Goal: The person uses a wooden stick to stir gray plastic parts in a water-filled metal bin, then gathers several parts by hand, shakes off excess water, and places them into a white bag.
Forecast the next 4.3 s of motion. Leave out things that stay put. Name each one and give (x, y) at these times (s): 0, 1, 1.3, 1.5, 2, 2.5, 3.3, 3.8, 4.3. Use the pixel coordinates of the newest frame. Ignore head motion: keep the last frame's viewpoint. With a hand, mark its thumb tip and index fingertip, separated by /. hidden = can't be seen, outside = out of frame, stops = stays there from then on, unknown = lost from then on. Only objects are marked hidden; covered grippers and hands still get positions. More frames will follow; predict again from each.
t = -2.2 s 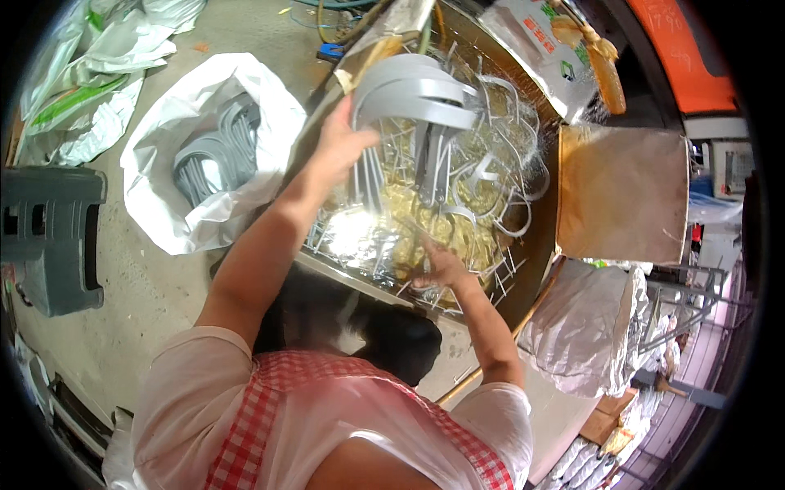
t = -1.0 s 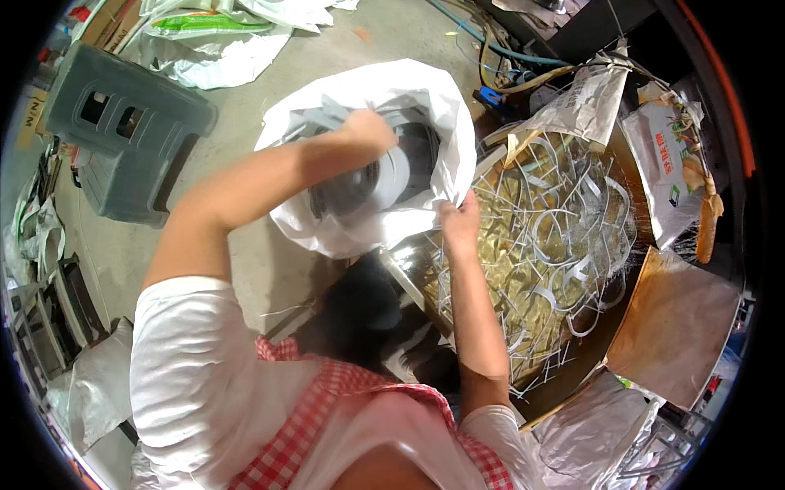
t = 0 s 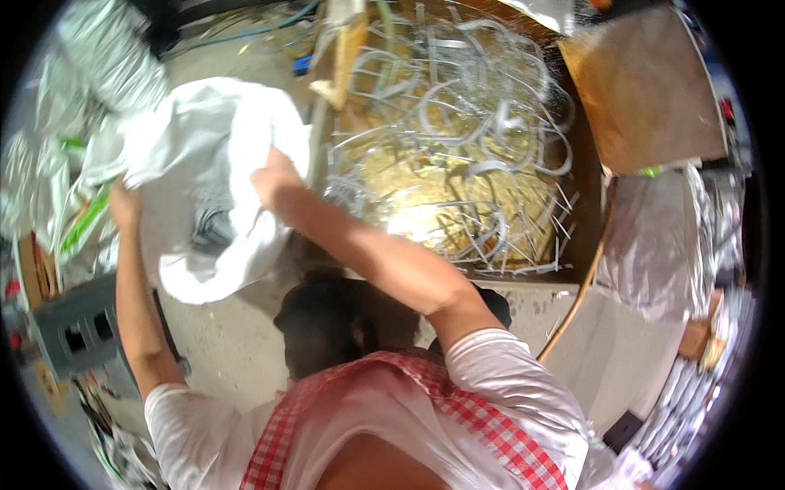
white woven bag: (218, 186) (239, 189) stops
bunch of gray plastic handles: hidden hidden (427, 208) (421, 194) (427, 205) (413, 186) (431, 189) (428, 194) (441, 201)
left hand: (133, 190)/(126, 179) (457, 236)/(482, 206) (430, 223)/(426, 209) (431, 196)/(430, 197) (441, 210)/(429, 198) (447, 215)/(441, 202) (446, 198)/(441, 191) (443, 210)/(441, 200) (450, 227)/(451, 214)
right hand: (259, 180)/(259, 172) (461, 230)/(466, 216) (472, 162)/(471, 161) (488, 158)/(491, 158) (496, 170)/(503, 168) (516, 160)/(528, 162) (501, 159)/(512, 155) (473, 193)/(471, 188) (512, 179)/(496, 180)

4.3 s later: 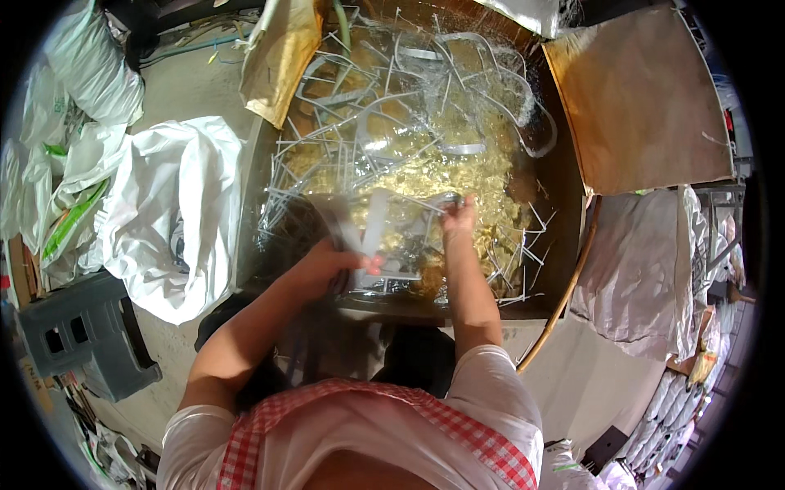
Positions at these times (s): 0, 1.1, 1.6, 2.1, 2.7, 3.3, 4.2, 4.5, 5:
bunch of gray plastic handles: (362, 230) (371, 256) (379, 211) (347, 132) (320, 133) (340, 123) (192, 135) (119, 186) (186, 243)
left hand: (367, 261)/(378, 243) (354, 306)/(400, 256) (326, 189)/(319, 159) (324, 193)/(302, 145) (323, 184)/(329, 177) (294, 174)/(273, 132) (167, 197)/(132, 180) (111, 251)/(89, 232) (133, 276)/(128, 263)
right hand: (473, 195)/(456, 195) (358, 208)/(350, 165) (399, 176)/(398, 156) (455, 198)/(419, 163) (402, 270)/(385, 164) (396, 235)/(397, 212) (234, 162)/(242, 113) (164, 187)/(169, 143) (205, 215)/(192, 202)

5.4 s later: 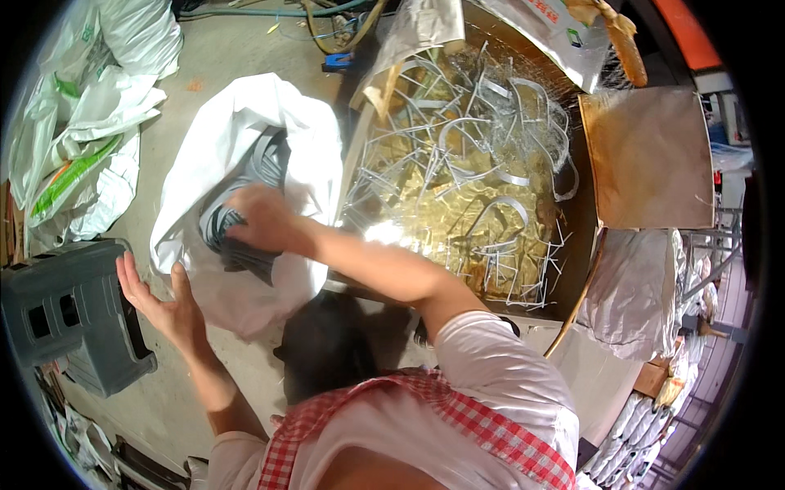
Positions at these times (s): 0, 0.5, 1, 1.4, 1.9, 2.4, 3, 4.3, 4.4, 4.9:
bunch of gray plastic handles: hidden hidden (468, 202) (425, 203) (433, 210) (434, 216) (430, 235) (455, 237) (446, 236) (449, 208)
left hand: (167, 267)/(127, 258) (466, 261)/(468, 238) (448, 224)/(437, 205) (438, 205)/(440, 206) (458, 248)/(453, 236) (451, 245)/(452, 238) (456, 267)/(461, 266) (481, 227)/(481, 212) (483, 236)/(480, 218) (463, 230)/(457, 205)
right hand: (234, 233)/(232, 205) (481, 189)/(493, 189) (455, 221)/(459, 211) (470, 180)/(464, 173) (479, 225)/(477, 220) (466, 172)/(467, 174) (411, 134)/(414, 132) (470, 185)/(463, 177) (468, 196)/(458, 183) (481, 206)/(463, 226)

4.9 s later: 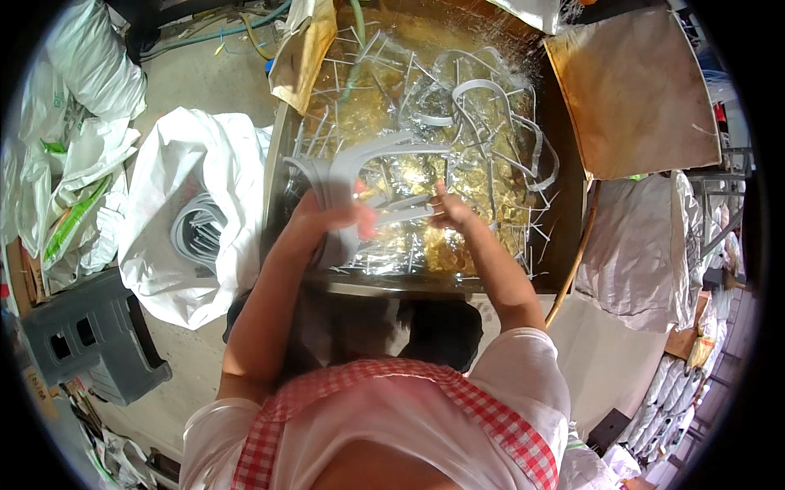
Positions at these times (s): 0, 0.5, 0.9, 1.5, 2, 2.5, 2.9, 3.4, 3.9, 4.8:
bunch of gray plastic handles: (343, 190) (327, 188) (290, 178) (355, 178) (363, 203) (389, 238) (387, 237) (393, 122) (348, 110) (110, 197)
left hand: (355, 211)/(362, 184) (327, 214)/(341, 190) (280, 208)/(290, 177) (408, 198)/(406, 186) (370, 188)/(397, 167) (378, 268)/(425, 252) (373, 236)/(404, 234) (379, 177)/(301, 131) (348, 168)/(346, 158) (131, 237)/(88, 251)
right hand: (437, 179)/(427, 203) (416, 151)/(392, 152) (411, 127)/(406, 127) (456, 184)/(453, 160) (425, 235)/(403, 221) (409, 212)/(380, 173) (395, 212)/(376, 173) (430, 143)/(430, 141) (472, 216)/(404, 158) (245, 176)/(268, 127)

